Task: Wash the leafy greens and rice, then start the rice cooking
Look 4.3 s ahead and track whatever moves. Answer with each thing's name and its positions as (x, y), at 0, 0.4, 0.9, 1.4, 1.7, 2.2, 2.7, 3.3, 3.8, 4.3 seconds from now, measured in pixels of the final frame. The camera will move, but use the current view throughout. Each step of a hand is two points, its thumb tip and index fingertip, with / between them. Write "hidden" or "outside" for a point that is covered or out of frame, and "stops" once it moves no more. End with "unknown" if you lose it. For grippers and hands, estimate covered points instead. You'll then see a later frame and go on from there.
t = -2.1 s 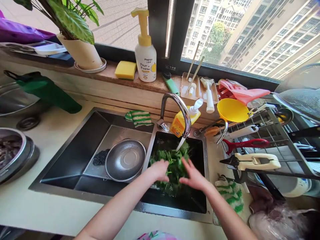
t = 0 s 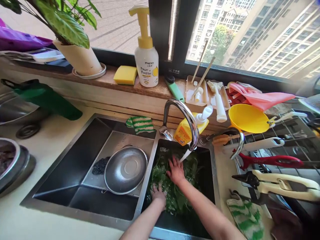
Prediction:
bunch of leafy greens: (174, 185) (174, 181) (175, 185) (174, 183) (173, 183) (173, 184) (175, 195) stops
left hand: (163, 213)/(167, 191) (163, 189)/(167, 185) (169, 179)/(169, 169) (168, 177)/(171, 165) (167, 190)/(169, 172) (164, 190)/(167, 174) (160, 153)/(166, 140) (164, 150)/(172, 138) stops
right hand: (170, 174)/(171, 165) (185, 199)/(182, 194) (183, 169)/(185, 161) (179, 171)/(183, 163) (175, 179)/(173, 172) (173, 180)/(173, 167) (192, 195)/(188, 187) (201, 224)/(196, 214) (190, 217)/(185, 208) (189, 221)/(185, 211)

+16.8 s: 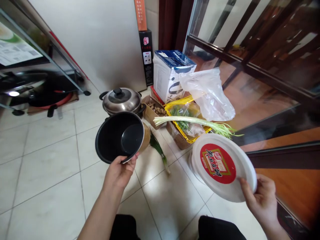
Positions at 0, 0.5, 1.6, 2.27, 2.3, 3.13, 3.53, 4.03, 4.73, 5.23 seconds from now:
black rice cooker inner pot: (122, 137) (133, 141) (168, 165) (178, 175) (178, 175) (179, 173) (181, 174) stops
white bucket lid with red label: (222, 166) (191, 172) (185, 149) (182, 144) stops
clear plastic measuring cup: hidden hidden hidden hidden hidden (207, 165) (211, 158) (212, 160) (186, 168) (216, 161)
left hand: (130, 157)/(131, 149) (140, 164)/(141, 154) (166, 184)/(164, 178) (174, 194)/(169, 183) (174, 194)/(169, 183) (175, 190)/(171, 179) (176, 190)/(171, 179) (175, 190)/(168, 173) stops
right hand: (239, 180)/(247, 175) (193, 170)/(193, 167) (187, 151)/(189, 150) (208, 165)/(211, 166) (208, 165)/(211, 166) (203, 161)/(206, 161) (211, 160)/(211, 161) (219, 163)/(219, 158) (191, 178)/(187, 172) (213, 158)/(223, 154)

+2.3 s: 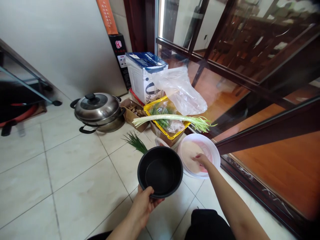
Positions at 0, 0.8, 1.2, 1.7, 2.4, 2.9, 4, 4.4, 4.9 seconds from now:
clear plastic measuring cup: hidden (191, 158) (194, 151) (190, 151) (164, 163) (198, 153) (191, 154) (192, 150) (183, 154)
left hand: (156, 191)/(152, 182) (157, 187)/(153, 178) (158, 187)/(153, 178) (157, 187)/(150, 173) stops
right hand: (192, 158)/(195, 158) (187, 155)/(190, 155) (194, 153)/(194, 153) (195, 152)/(197, 148) (171, 171)/(164, 166) (196, 150)/(204, 145) (192, 153)/(192, 151) (193, 152)/(194, 151) (188, 158)/(194, 147)

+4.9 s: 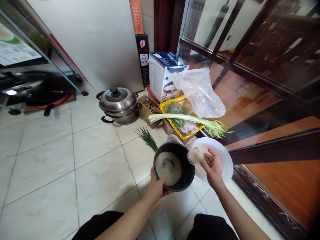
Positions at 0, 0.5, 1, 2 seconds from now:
black rice cooker inner pot: (173, 167) (173, 166) (175, 168) (164, 164)
clear plastic measuring cup: (195, 156) (180, 159) (181, 161) (187, 165)
right hand: (200, 161)/(207, 151) (186, 169)/(180, 163) (186, 171)/(176, 162) (181, 161)/(177, 159)

